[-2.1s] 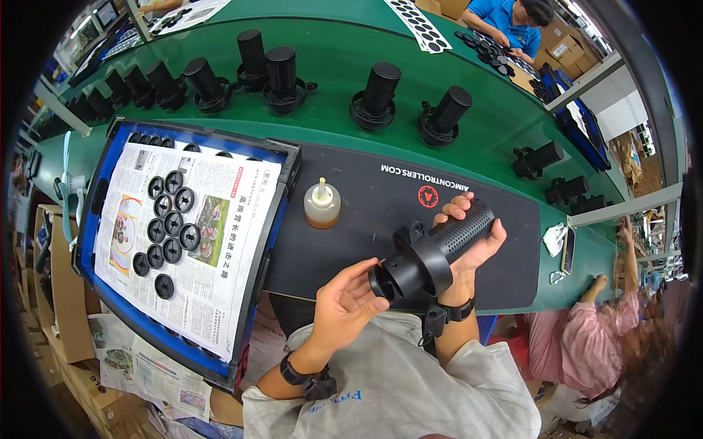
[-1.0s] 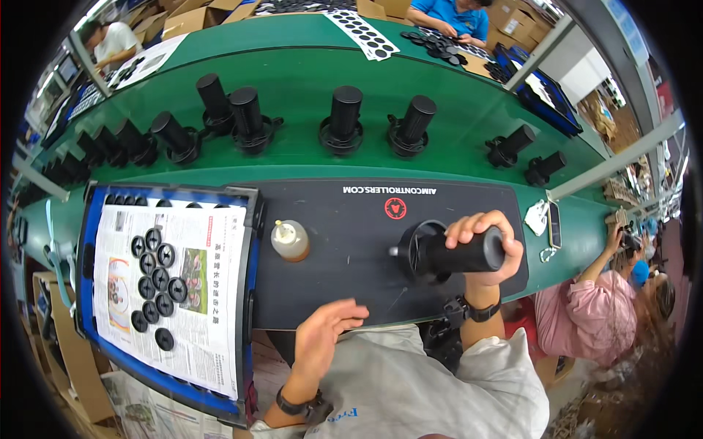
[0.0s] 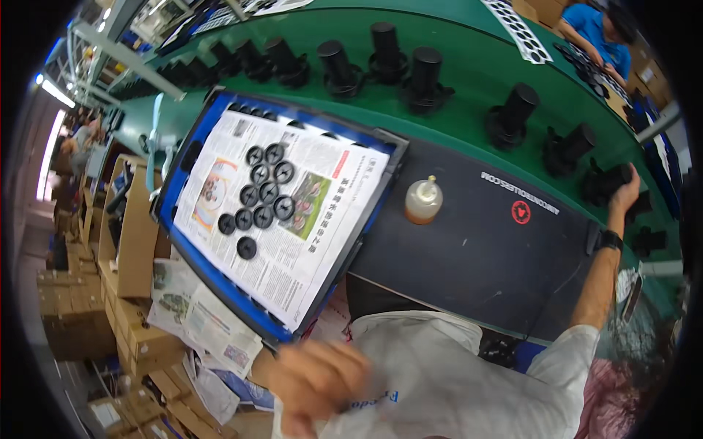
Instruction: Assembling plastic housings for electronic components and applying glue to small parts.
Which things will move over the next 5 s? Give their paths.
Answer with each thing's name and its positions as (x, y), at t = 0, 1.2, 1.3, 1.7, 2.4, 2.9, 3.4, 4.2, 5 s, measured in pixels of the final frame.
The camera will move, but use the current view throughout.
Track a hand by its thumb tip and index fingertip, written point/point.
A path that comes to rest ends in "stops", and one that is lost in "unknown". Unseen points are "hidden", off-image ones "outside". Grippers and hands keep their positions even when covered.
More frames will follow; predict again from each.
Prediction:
black cylindrical housing: (605, 182) (639, 219) stops
black cylindrical housing: (569, 148) (568, 257) (546, 273) (525, 269) (512, 281) (538, 257) (619, 200) stops
black cylindrical housing: (512, 115) (512, 115) (512, 115) (512, 115) (512, 115) (512, 115) (512, 115) (564, 232) (499, 263)
round black cap: (246, 248) (423, 288) (443, 279) (462, 284) hidden hidden hidden hidden hidden
round black cap: (226, 224) (226, 224) (226, 224) (226, 224) (226, 224) (227, 225) (216, 232) (439, 288) (442, 281)
left hand: (300, 426)/(324, 411) (404, 286)/(422, 255) (420, 271)/(443, 248) (462, 308)/(461, 256) (454, 305)/(450, 255) (233, 239)/(217, 207) (220, 242)/(211, 214) (416, 275)/(443, 250) (442, 295)/(444, 254)
right hand: (631, 176)/(630, 163) (630, 256)/(618, 222) (606, 255)/(593, 234) (577, 246)/(565, 232) (580, 264)/(569, 243) (565, 250)/(549, 229) (616, 162)/(617, 154) (616, 228)/(606, 191) (557, 250)/(542, 220)

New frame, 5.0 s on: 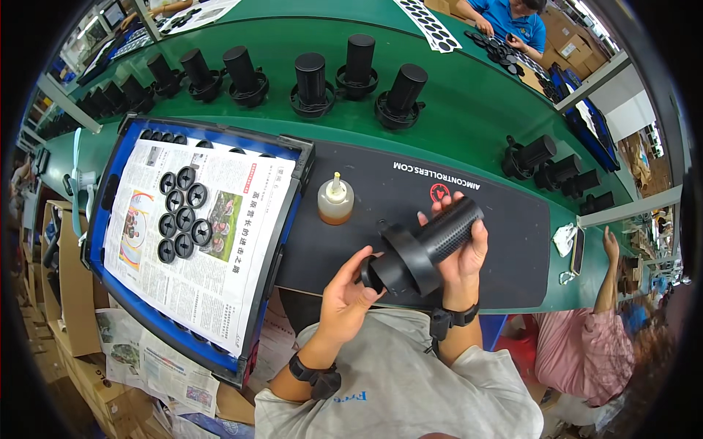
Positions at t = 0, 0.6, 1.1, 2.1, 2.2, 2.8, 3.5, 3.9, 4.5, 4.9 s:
black cylindrical housing: (426, 246) (425, 250) (449, 250) (472, 254) (469, 253) (460, 251) (456, 251) (455, 259) (452, 256) (427, 247)
round black cap: (370, 274) (369, 273) (390, 260) (393, 270) (394, 271) (395, 274) (398, 275) hidden hidden hidden
left hand: (374, 289)/(368, 248) (379, 288)/(366, 253) (368, 286)/(373, 257) (372, 274)/(383, 240) (376, 280)/(385, 243) (384, 274)/(391, 248) (398, 278)/(403, 257) (384, 267)/(405, 278) (382, 258)/(407, 275) (419, 381)/(478, 359)
right hand: (485, 221)/(464, 197) (498, 222)/(472, 201) (527, 227)/(508, 214) (524, 230)/(519, 214) (519, 228)/(513, 213) (510, 220)/(506, 208) (514, 215)/(507, 205) (518, 219)/(503, 219) (514, 219)/(497, 215) (469, 232)/(443, 219)

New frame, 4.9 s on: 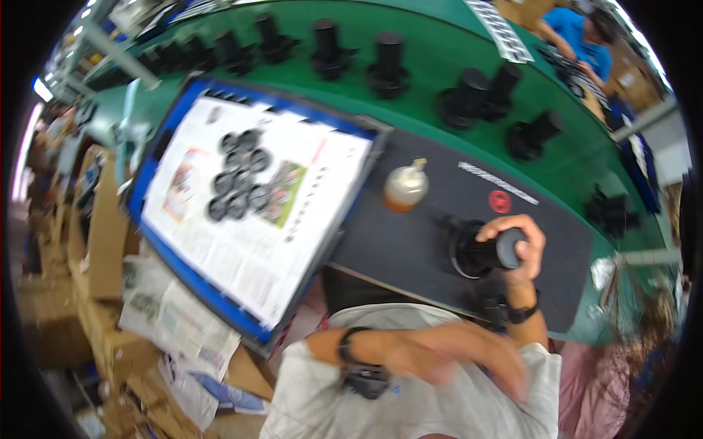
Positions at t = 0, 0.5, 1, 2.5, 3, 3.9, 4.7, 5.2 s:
black cylindrical housing: (487, 249) (549, 235) (589, 173) (622, 191) stops
black cylindrical housing: (534, 135) (534, 135) (534, 135) (528, 256) (518, 251) (512, 258) (614, 179) (614, 179)
black cylindrical housing: (462, 99) (462, 99) (462, 99) (462, 99) (462, 99) (462, 99) (462, 99) (598, 151)
round black cap: (218, 207) (218, 207) (218, 207) (451, 261) (455, 262) hidden hidden hidden
round black cap: (237, 205) (237, 205) (237, 205) (237, 205) (237, 205) (237, 205) (170, 267) (418, 261)
left hand: (473, 374)/(519, 364) (572, 360)/(605, 369) (514, 391)/(532, 371) (438, 263)/(448, 231) (460, 282)/(457, 243) (292, 272)/(281, 244) (190, 257)/(174, 236) (393, 271)/(404, 232)
right hand: (527, 242)/(504, 226) (586, 240)/(574, 213) (608, 167)/(606, 151) (579, 246)/(566, 219) (566, 245)/(554, 219) (538, 254)/(516, 239) (598, 150)/(602, 138) (569, 147)/(586, 133)

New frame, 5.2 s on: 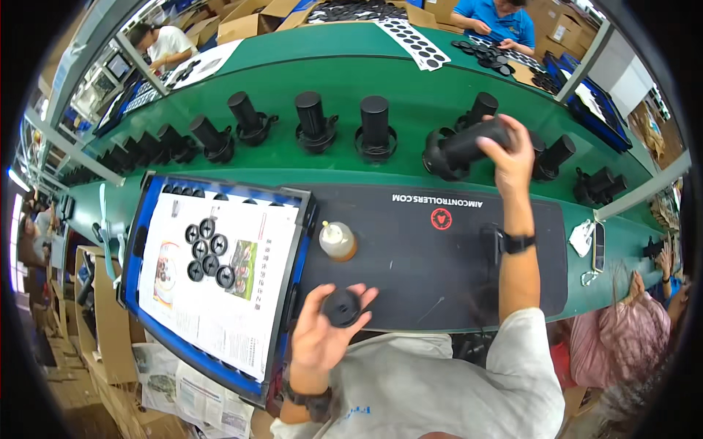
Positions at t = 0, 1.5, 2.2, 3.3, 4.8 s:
black cylindrical housing: (467, 148) (425, 273) (473, 155) (510, 159) (510, 159)
black cylindrical housing: (479, 112) (479, 112) (479, 112) (544, 229) (539, 244)
black cylindrical housing: (376, 128) (376, 128) (376, 128) (376, 128) (455, 267)
round black cap: (342, 307) (390, 292) hidden hidden hidden
round black cap: (225, 277) (225, 277) (225, 277) (220, 285) (387, 293)
left hand: (321, 321)/(327, 285) (403, 312)/(382, 263) (341, 389)/(335, 343) (233, 288)/(208, 278) (392, 315)/(377, 268)
right hand: (479, 139)/(496, 114) (507, 235)/(481, 208) (500, 141)/(486, 130) (563, 215)/(573, 191) (522, 229)/(498, 203)

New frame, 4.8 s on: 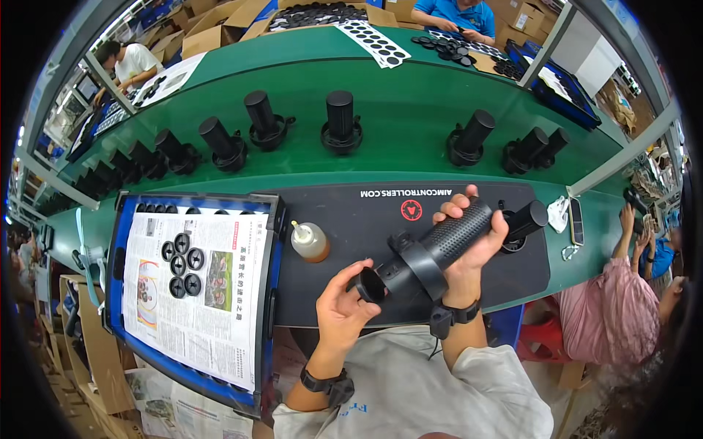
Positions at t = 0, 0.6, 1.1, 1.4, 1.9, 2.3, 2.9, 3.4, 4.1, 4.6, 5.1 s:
black cylindrical housing: (435, 250) (420, 250) (406, 260) (443, 158) (479, 136) stops
black cylindrical housing: (341, 121) (341, 121) (341, 121) (341, 121) (341, 121) (371, 124) (408, 241) (401, 247) (417, 257) (416, 178) (424, 122)
round black cap: (192, 284) (192, 284) (192, 284) (192, 284) (189, 289) (237, 363) (347, 284) (356, 283) hidden hidden hidden
left hand: (377, 306)/(358, 261) (390, 304)/(366, 259) (259, 339)/(237, 314) (203, 314)/(180, 290) (203, 296)/(181, 282) (259, 368)/(238, 344) (345, 302)/(337, 259) (368, 300)/(345, 262) (352, 287)/(371, 275) (291, 415)/(301, 371) (204, 281)/(184, 261)
right hand: (500, 212)/(474, 188) (492, 217)/(462, 191) (453, 239)/(432, 227) (480, 133)/(464, 120) (456, 99)/(461, 88) (374, 108)/(389, 85) (484, 198)/(449, 178) (475, 204)/(439, 190) (469, 225)/(438, 220) (451, 149)/(428, 146) (380, 85)/(387, 61)

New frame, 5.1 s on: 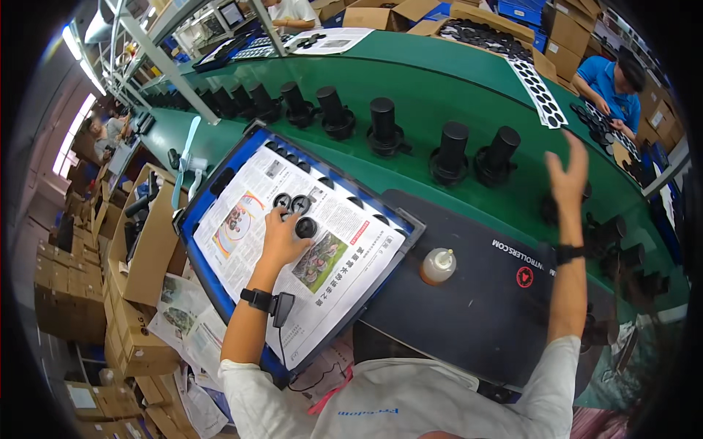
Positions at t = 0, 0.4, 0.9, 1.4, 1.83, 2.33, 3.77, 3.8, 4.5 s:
black cylindrical housing: (497, 156) (520, 163) (505, 325) (502, 316) (504, 322) (501, 343) (562, 214) stops
black cylindrical housing: (450, 153) (450, 153) (450, 153) (450, 153) (450, 153) (450, 153) (450, 153) (450, 153) (549, 296)
round black cap: (305, 228) (302, 238) (422, 340) (446, 338) (449, 336) hidden hidden hidden hidden
round black cap: (278, 243) (278, 243) (278, 243) (278, 243) (278, 243) (278, 243) (235, 282) (233, 301) (434, 323)
left hand: (308, 244)/(298, 217) (307, 254)/(299, 229) (425, 361)/(427, 317) (447, 353)/(449, 307) (446, 351)/(447, 310) (437, 336)/(463, 332) (252, 292)/(238, 260) (250, 310)/(232, 275) (436, 342)/(435, 298)
right hand: (551, 153)/(564, 133) (518, 150)/(537, 130) (576, 296)/(557, 241) (568, 291)/(549, 263) (570, 306)/(553, 272) (571, 322)/(551, 312) (588, 195)/(586, 185) (587, 193)/(590, 182) (591, 279)/(593, 227)

